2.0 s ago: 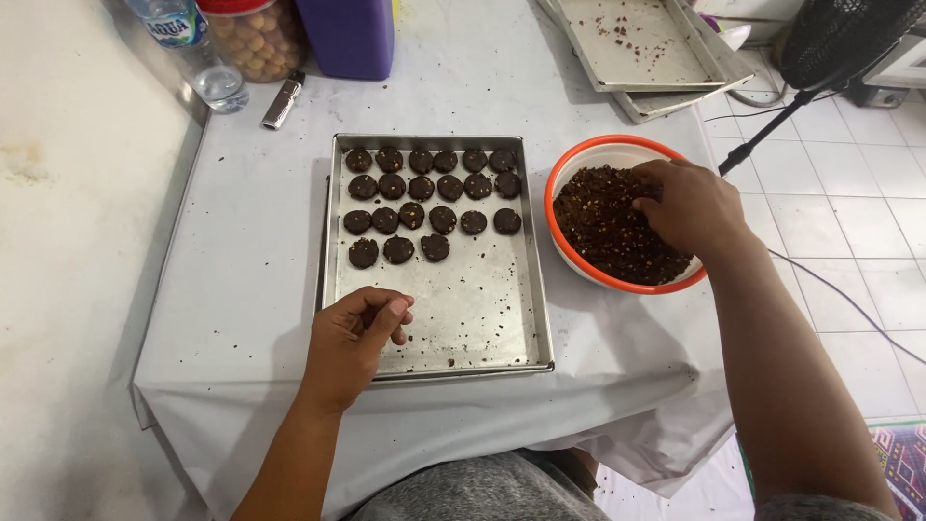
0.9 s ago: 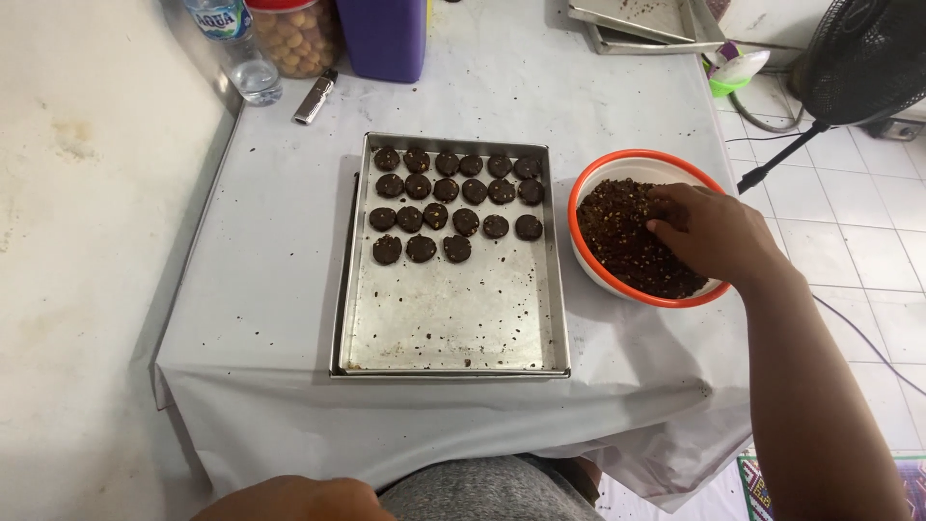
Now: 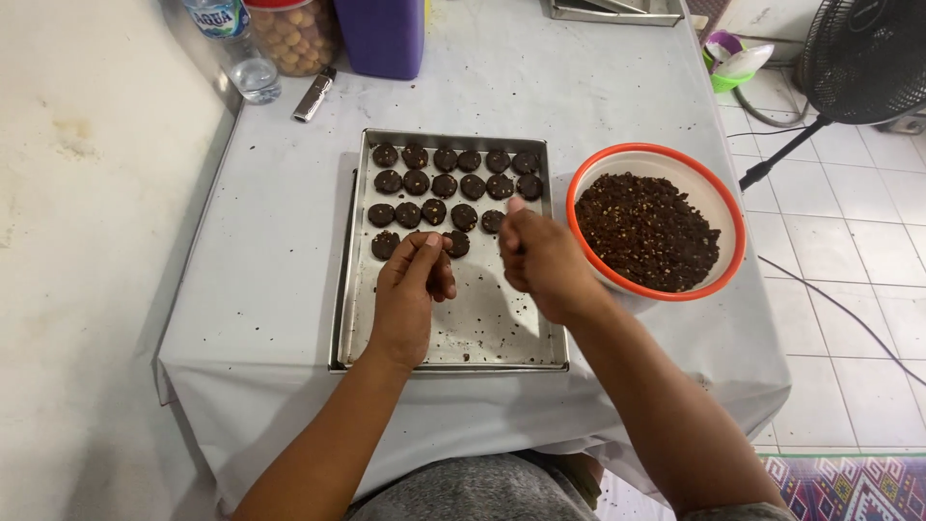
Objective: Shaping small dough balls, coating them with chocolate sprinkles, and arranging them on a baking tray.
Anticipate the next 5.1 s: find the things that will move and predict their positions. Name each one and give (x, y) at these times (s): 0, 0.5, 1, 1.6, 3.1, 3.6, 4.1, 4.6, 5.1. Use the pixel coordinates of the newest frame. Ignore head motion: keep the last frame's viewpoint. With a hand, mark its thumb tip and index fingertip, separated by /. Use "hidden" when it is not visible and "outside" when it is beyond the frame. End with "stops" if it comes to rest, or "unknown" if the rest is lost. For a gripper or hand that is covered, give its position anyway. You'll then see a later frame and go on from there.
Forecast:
chocolate dough ball: hidden hidden (443, 280) hidden (440, 310) hidden hidden hidden hidden
left hand: (434, 241)/(449, 245) (409, 241)/(448, 243) (419, 220)/(451, 269) (370, 229)/(404, 294) (419, 254)/(465, 246) (433, 258)/(473, 292) (391, 251)/(399, 313) (409, 251)/(418, 304) (411, 252)/(422, 304)
right hand: (516, 202)/(513, 245) (460, 247)/(453, 265) (449, 310)/(446, 253) (637, 222)/(632, 207) (434, 320)/(439, 293) (453, 299)/(474, 257) (608, 241)/(607, 228) (626, 211)/(625, 192) (607, 213)/(622, 187)

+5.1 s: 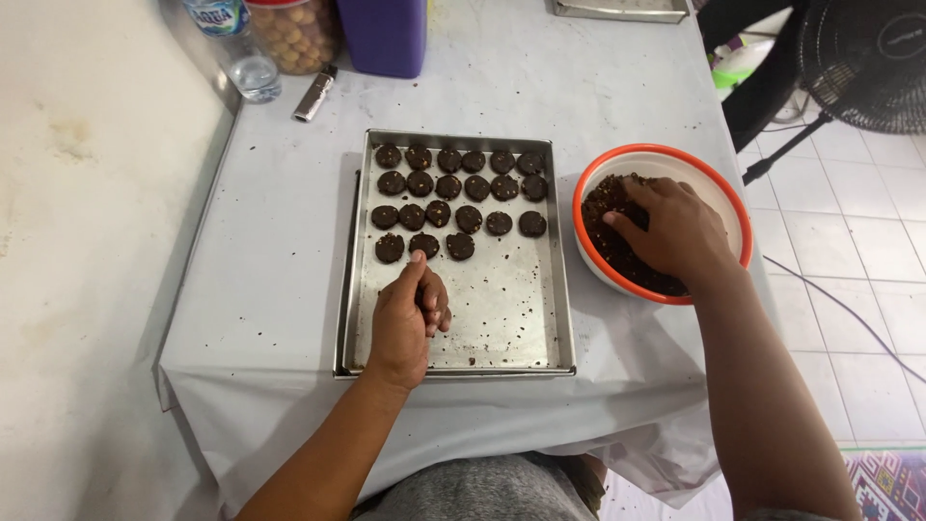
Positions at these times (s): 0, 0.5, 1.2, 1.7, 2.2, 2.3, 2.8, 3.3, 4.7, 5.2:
chocolate dough ball: hidden (418, 300) (420, 301) (420, 300) (431, 286) (441, 287) hidden hidden hidden hidden
left hand: (418, 256)/(429, 309) (411, 259)/(427, 309) (413, 259)/(432, 307) (418, 261)/(431, 310) (423, 259)/(441, 272) (433, 261)/(451, 267) (420, 261)/(455, 260) (426, 245)/(440, 294) (454, 258)/(474, 281) (434, 253)/(436, 308)
right hand: (615, 215)/(629, 189) (618, 220)/(631, 205) (620, 218)/(620, 207) (651, 216)/(645, 207) (584, 235)/(581, 214) (529, 266)/(517, 247) (447, 295)/(434, 275) (485, 288)/(464, 260) (498, 269)/(485, 250) (494, 271)/(477, 256)

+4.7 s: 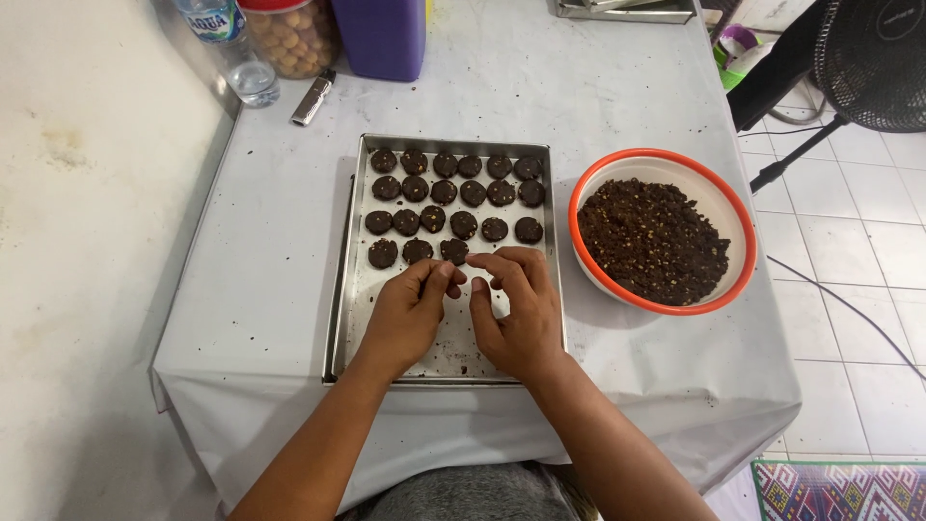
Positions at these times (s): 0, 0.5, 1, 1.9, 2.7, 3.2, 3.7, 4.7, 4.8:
left hand: (442, 265)/(462, 288) (421, 260)/(423, 316) (414, 251)/(434, 284) (433, 262)/(450, 267) (449, 267)/(451, 257) (460, 263)/(465, 275) (377, 236)/(447, 231) (404, 345)/(392, 272) (401, 365)/(383, 283)
right hand: (484, 278)/(470, 258) (481, 279)/(462, 264) (480, 277)/(461, 265) (475, 282)/(456, 269) (473, 283)/(460, 265) (449, 299)/(450, 271) (428, 312)/(428, 287) (396, 376)/(360, 295) (395, 380)/(358, 301)

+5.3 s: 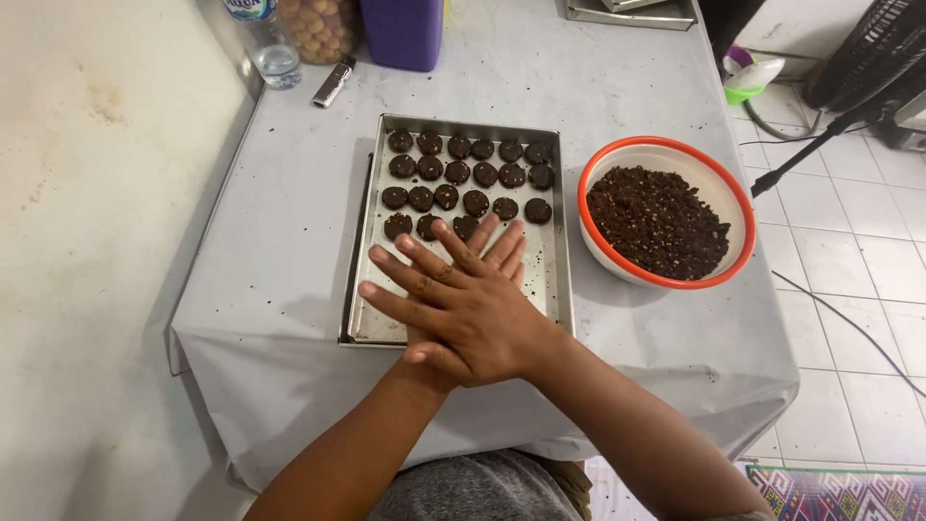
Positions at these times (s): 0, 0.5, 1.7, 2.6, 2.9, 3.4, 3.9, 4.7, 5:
chocolate dough ball: hidden hidden (434, 297) (442, 272) (445, 264) (451, 268) (483, 269) (460, 283) (458, 286)
left hand: (410, 242)/(466, 216) (386, 234)/(450, 219) (380, 225)/(445, 225) (378, 214)/(422, 273) (384, 206)/(445, 231) (386, 222)/(466, 184) (397, 223)/(479, 186) (424, 221)/(487, 204) (408, 220)/(479, 191)
right hand: (406, 358)/(363, 283) (446, 309)/(424, 298) (451, 304)/(436, 292) (498, 287)/(488, 259) (486, 297)/(481, 256) (461, 334)/(448, 270) (474, 281)/(478, 248) (469, 323)/(466, 270) (469, 332)/(459, 285)

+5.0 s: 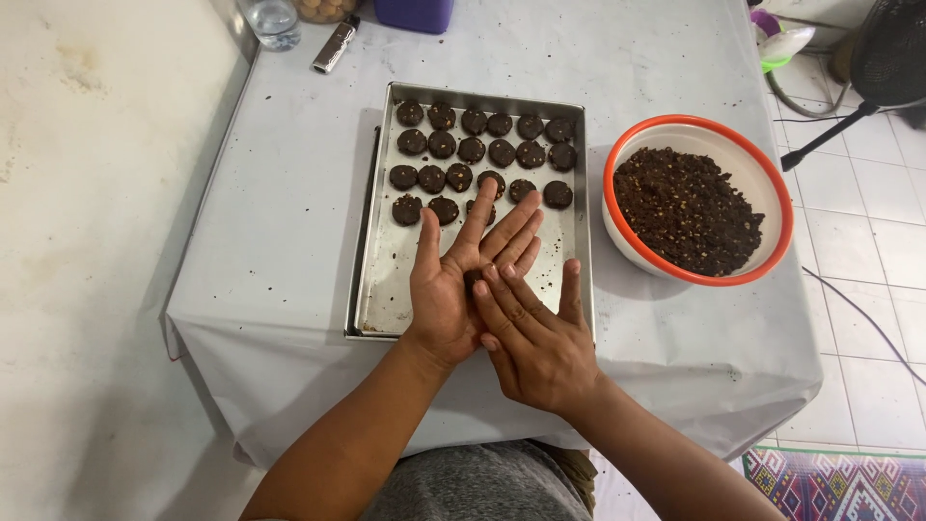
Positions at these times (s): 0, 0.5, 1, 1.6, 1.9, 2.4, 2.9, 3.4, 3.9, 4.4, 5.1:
chocolate dough ball: (473, 282) (464, 285) (454, 289) (442, 295) (450, 294) (488, 289) (524, 256) (519, 222) (509, 213) stops
left hand: (420, 209)/(498, 175) (424, 225)/(489, 197) (389, 221)/(481, 186) (368, 245)/(449, 188) (384, 231)/(468, 191) (429, 219)/(510, 193) (356, 259)/(431, 203) (323, 235)/(432, 225) (344, 192)/(442, 211) (344, 189)/(435, 212) (442, 203)/(500, 247)
right hand: (483, 332)/(474, 282) (468, 335)/(452, 286) (476, 362)/(447, 312) (464, 352)/(448, 305) (480, 348)/(474, 291) (482, 318)/(488, 270) (521, 275)/(531, 239) (527, 241)/(524, 219) (510, 229)/(506, 216) (617, 173)/(601, 172) (624, 195)/(630, 170)

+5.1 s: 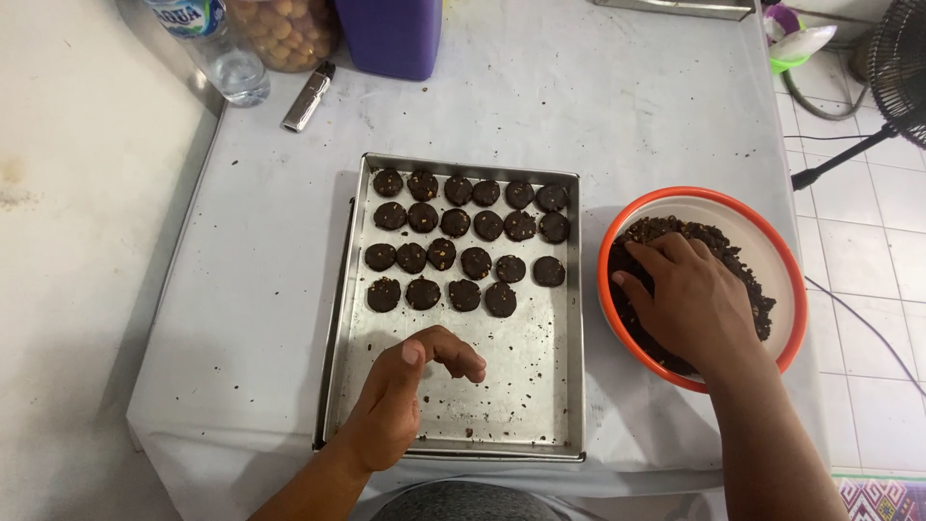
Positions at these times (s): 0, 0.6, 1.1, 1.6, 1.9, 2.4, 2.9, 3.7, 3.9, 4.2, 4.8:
right hand: (624, 279)/(633, 248) (627, 279)/(622, 253) (621, 280)/(623, 274) (642, 296)/(641, 298) (662, 328)/(647, 303) (666, 335)/(660, 333) (696, 350)/(700, 319) (748, 321)/(727, 308) (729, 319)/(728, 320) (748, 343)/(737, 331) (756, 341)/(731, 336)

